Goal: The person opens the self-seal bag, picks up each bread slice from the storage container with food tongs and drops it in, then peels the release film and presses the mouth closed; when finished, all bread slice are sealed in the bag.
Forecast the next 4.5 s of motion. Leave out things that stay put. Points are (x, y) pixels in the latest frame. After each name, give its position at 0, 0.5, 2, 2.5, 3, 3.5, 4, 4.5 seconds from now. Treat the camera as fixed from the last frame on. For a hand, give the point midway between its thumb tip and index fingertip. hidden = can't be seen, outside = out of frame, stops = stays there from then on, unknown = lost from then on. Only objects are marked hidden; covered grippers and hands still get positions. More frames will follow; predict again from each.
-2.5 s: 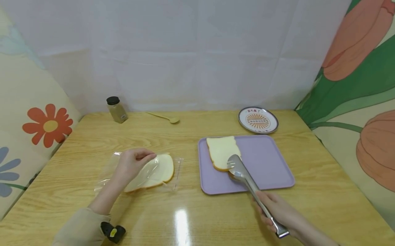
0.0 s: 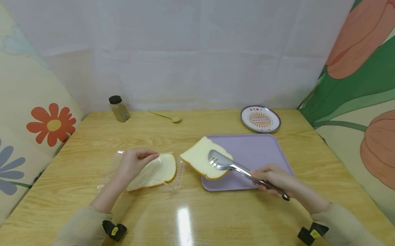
metal food tongs: (247, 174) (230, 180) (216, 177) (212, 174) stops
white bread slice: (207, 159) (189, 170) (174, 178) (171, 178) (167, 181) (169, 178) (171, 177) (168, 179)
white bread slice: (152, 171) (152, 171) (143, 174) (143, 175) (140, 178) (139, 176) (140, 177) (137, 182)
clear self-seal plastic bag: (142, 172) (141, 171) (137, 171) (137, 171) (134, 175) (134, 172) (134, 175) (132, 178)
right hand: (239, 179) (223, 185) (210, 179) (207, 176) stops

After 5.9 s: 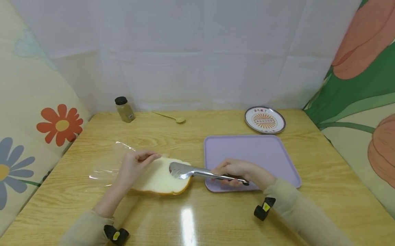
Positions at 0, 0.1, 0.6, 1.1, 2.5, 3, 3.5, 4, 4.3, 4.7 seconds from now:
metal food tongs: (207, 174) (209, 175) (212, 180) (216, 178) (214, 179) (210, 180) (213, 178) (212, 179) (212, 179) (210, 177)
white bread slice: (164, 176) (166, 177) (168, 172) (172, 170) (172, 167) (169, 173) (169, 174) (166, 178) stops
white bread slice: (139, 180) (137, 180) (142, 175) (141, 178) (146, 163) (142, 170) (140, 185) (138, 191) (136, 192) (134, 192)
clear self-seal plastic bag: (134, 169) (135, 174) (136, 169) (142, 172) (141, 169) (138, 177) (142, 179) (142, 183) (141, 185) (142, 181)
left hand: (147, 156) (146, 154) (147, 150) (147, 153) (147, 185) (152, 187) (153, 162) (151, 161) (152, 160) (158, 157)
right hand: (200, 177) (202, 178) (206, 184) (209, 181) (207, 183) (205, 184) (205, 182) (204, 182) stops

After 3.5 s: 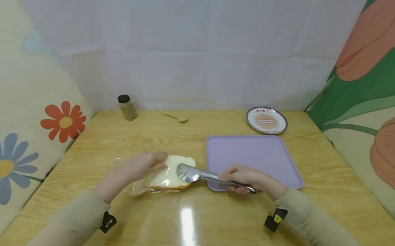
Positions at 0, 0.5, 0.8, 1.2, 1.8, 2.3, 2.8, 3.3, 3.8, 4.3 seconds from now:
white bread slice: (171, 172) (168, 176) (168, 178) (166, 177) (167, 178) (166, 180) (166, 171) (163, 173) (164, 175) (166, 169)
white bread slice: (142, 182) (140, 189) (138, 190) (136, 190) (137, 192) (134, 195) hidden hidden hidden hidden
left hand: (155, 160) (153, 160) (155, 158) (160, 156) (155, 168) (151, 174) (152, 167) (153, 164) (155, 164) (155, 160)

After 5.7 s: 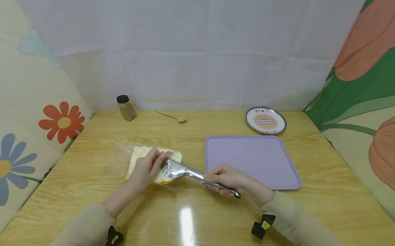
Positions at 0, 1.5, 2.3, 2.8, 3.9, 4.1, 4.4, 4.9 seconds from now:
metal food tongs: (199, 176) (235, 169) (299, 161) (318, 164) (321, 166) stops
white bread slice: (138, 160) (154, 183) hidden hidden hidden hidden hidden (141, 161)
clear self-seal plastic bag: (143, 163) (152, 167) (151, 169) stops
right hand: (193, 181) (228, 175) (284, 166) (305, 167) (272, 157) (240, 164) (204, 182) (168, 198)

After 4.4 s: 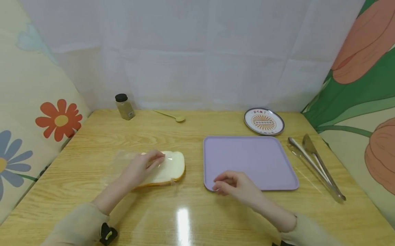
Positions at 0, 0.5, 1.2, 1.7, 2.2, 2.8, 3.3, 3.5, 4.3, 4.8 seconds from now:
white bread slice: (161, 168) (162, 168) (160, 169) (160, 169) (162, 172) (172, 160) (183, 147) (182, 148) (174, 137) (173, 130)
white bread slice: hidden (140, 160) (135, 174) (134, 172) (138, 178) (160, 177) (181, 175) (186, 171) (181, 163) (179, 156)
clear self-seal plastic bag: (147, 169) (148, 169) (147, 170) (148, 170) (151, 176) (164, 173) (182, 160) (183, 156) (178, 145) (175, 138)
left hand: (152, 158) (155, 162) (153, 143) (152, 149) (148, 154) (149, 146) (151, 139) (153, 134) (142, 127) (138, 117)
right hand: (203, 182) (166, 197) (147, 185) (148, 185) (159, 182) (178, 167) (190, 142) (191, 137) (192, 127) (194, 121)

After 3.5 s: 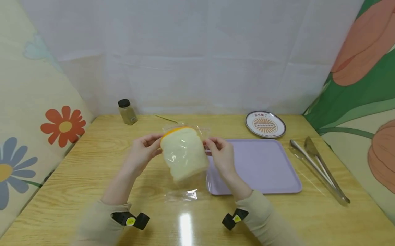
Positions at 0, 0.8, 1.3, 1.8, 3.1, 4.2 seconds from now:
white bread slice: (184, 152) (176, 141) (175, 134) (159, 127) (183, 142) (175, 143)
white bread slice: (189, 175) (184, 166) (182, 160) (173, 155) hidden hidden
clear self-seal plastic bag: (186, 160) (180, 149) (178, 142) (165, 136) (182, 139) (174, 138)
left hand: (155, 138) (144, 132) (140, 122) (122, 116) (148, 122) (137, 120)
right hand: (193, 140) (194, 130) (195, 124) (188, 148) (195, 130) (186, 131)

